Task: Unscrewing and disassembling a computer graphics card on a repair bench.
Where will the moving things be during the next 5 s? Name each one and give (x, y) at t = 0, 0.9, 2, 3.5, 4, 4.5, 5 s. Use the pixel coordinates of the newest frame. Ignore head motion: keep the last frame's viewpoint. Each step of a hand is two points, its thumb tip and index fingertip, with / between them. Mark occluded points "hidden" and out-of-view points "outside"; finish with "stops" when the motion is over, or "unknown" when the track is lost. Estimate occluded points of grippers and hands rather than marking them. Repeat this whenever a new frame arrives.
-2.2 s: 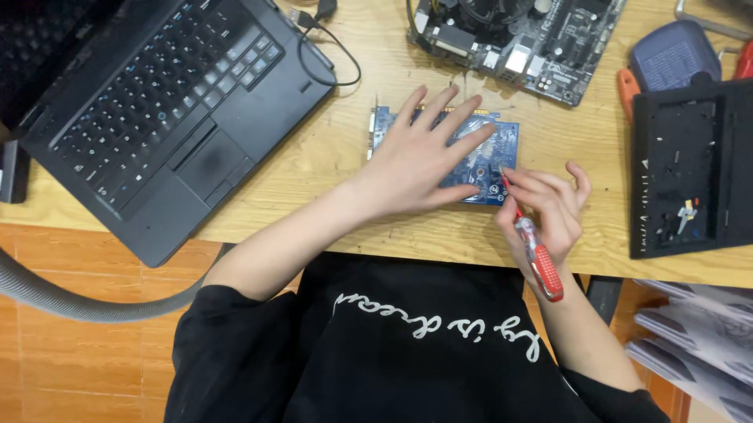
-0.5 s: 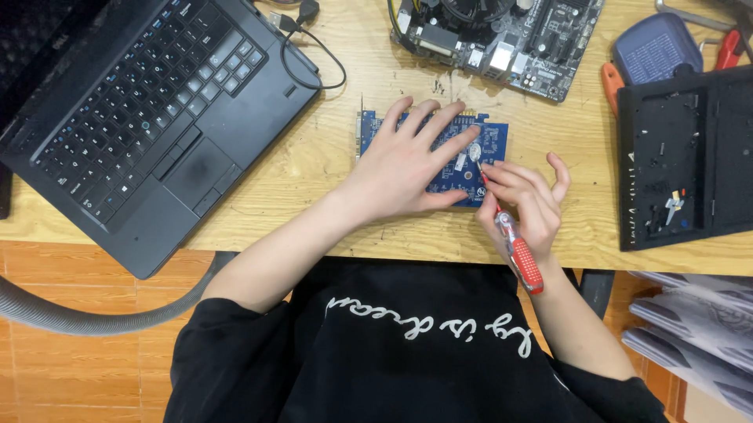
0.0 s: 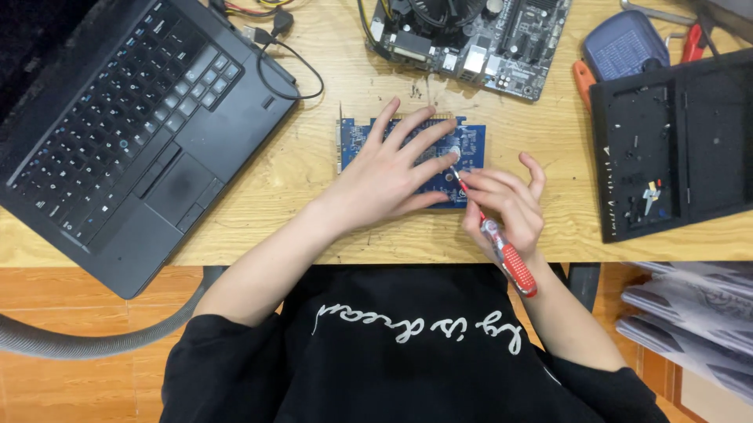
red-handled screwdriver: (498, 240) (494, 233) (491, 231) (497, 230) (492, 224) (494, 228) (496, 229)
left hand: (445, 203)/(452, 155) (436, 181)/(447, 155) stops

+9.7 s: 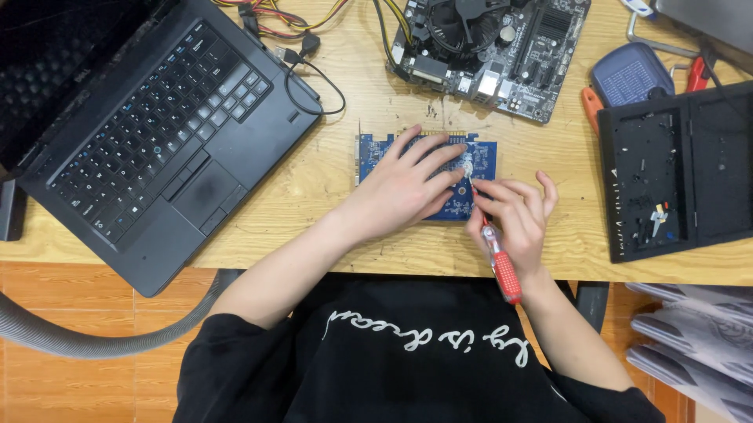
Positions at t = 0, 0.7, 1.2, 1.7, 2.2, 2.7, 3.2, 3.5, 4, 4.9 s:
red-handled screwdriver: (493, 243) (507, 265) (512, 244) (502, 240) (499, 243) (493, 240) stops
left hand: (447, 197)/(461, 169) (442, 207)/(445, 196) (443, 195)/(458, 172) stops
right hand: (476, 203)/(478, 199) (477, 223)/(475, 225) (487, 201)/(484, 199) (481, 200)/(479, 196) (480, 201)/(479, 198) (475, 201)/(476, 195) stops

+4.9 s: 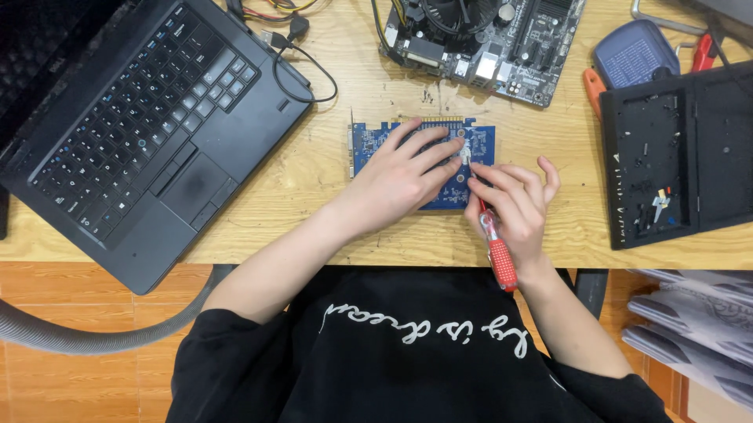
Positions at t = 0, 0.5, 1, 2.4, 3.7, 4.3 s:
red-handled screwdriver: (491, 230) (492, 243) (502, 232) (496, 233) (492, 229) (513, 234)
right hand: (473, 188)/(471, 182) (467, 204)/(463, 200) (480, 190)/(480, 187) (475, 189)/(476, 186) (475, 190)/(475, 186) (490, 187)/(492, 184)

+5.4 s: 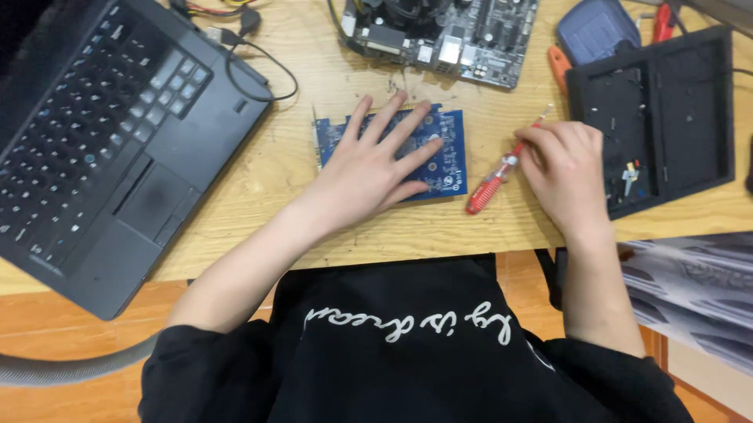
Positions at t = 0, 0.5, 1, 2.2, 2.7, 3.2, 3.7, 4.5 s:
red-handled screwdriver: (505, 168) (488, 180) stops
thin metal blade: hidden hidden hidden (454, 144) (452, 125) (438, 116) stops
left hand: (428, 189)/(437, 142) (424, 186)/(434, 145) (419, 183)/(426, 145) (414, 170)/(420, 127) stops
right hand: (524, 148)/(523, 134) (679, 10)/outside (678, 4)/(700, 0) (468, 156)/(464, 145) (456, 132)/(456, 121) (471, 129)/(454, 115) (462, 114)/(455, 107) (448, 120)/(458, 110)

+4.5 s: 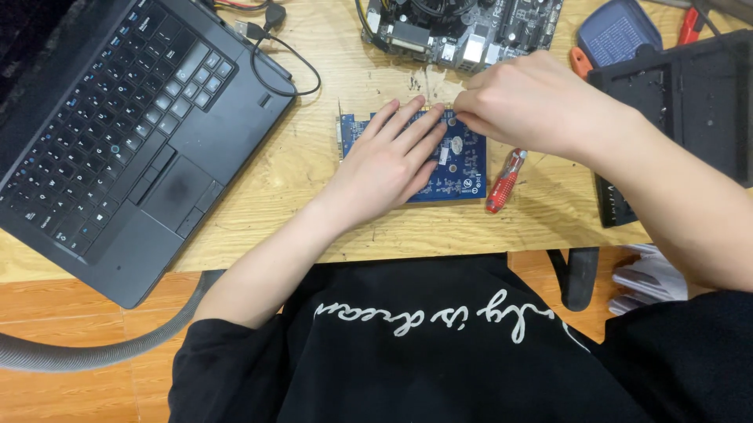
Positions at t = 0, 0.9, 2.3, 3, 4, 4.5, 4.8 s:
red-handled screwdriver: (508, 174) (508, 174) (508, 174) (508, 174) (509, 171) (561, 178) (561, 181)
left hand: (432, 166)/(440, 127) (451, 148)/(464, 100) (449, 109)/(453, 92) (450, 114)/(453, 95) (455, 117)/(469, 85) (453, 128)/(474, 90) (450, 132)/(482, 100)
right hand: (465, 119)/(475, 110) (470, 132)/(481, 88) (471, 122)/(467, 116) (468, 122)/(464, 111) (513, 188)/(505, 159) (546, 163)/(568, 157) (542, 172)/(519, 160)

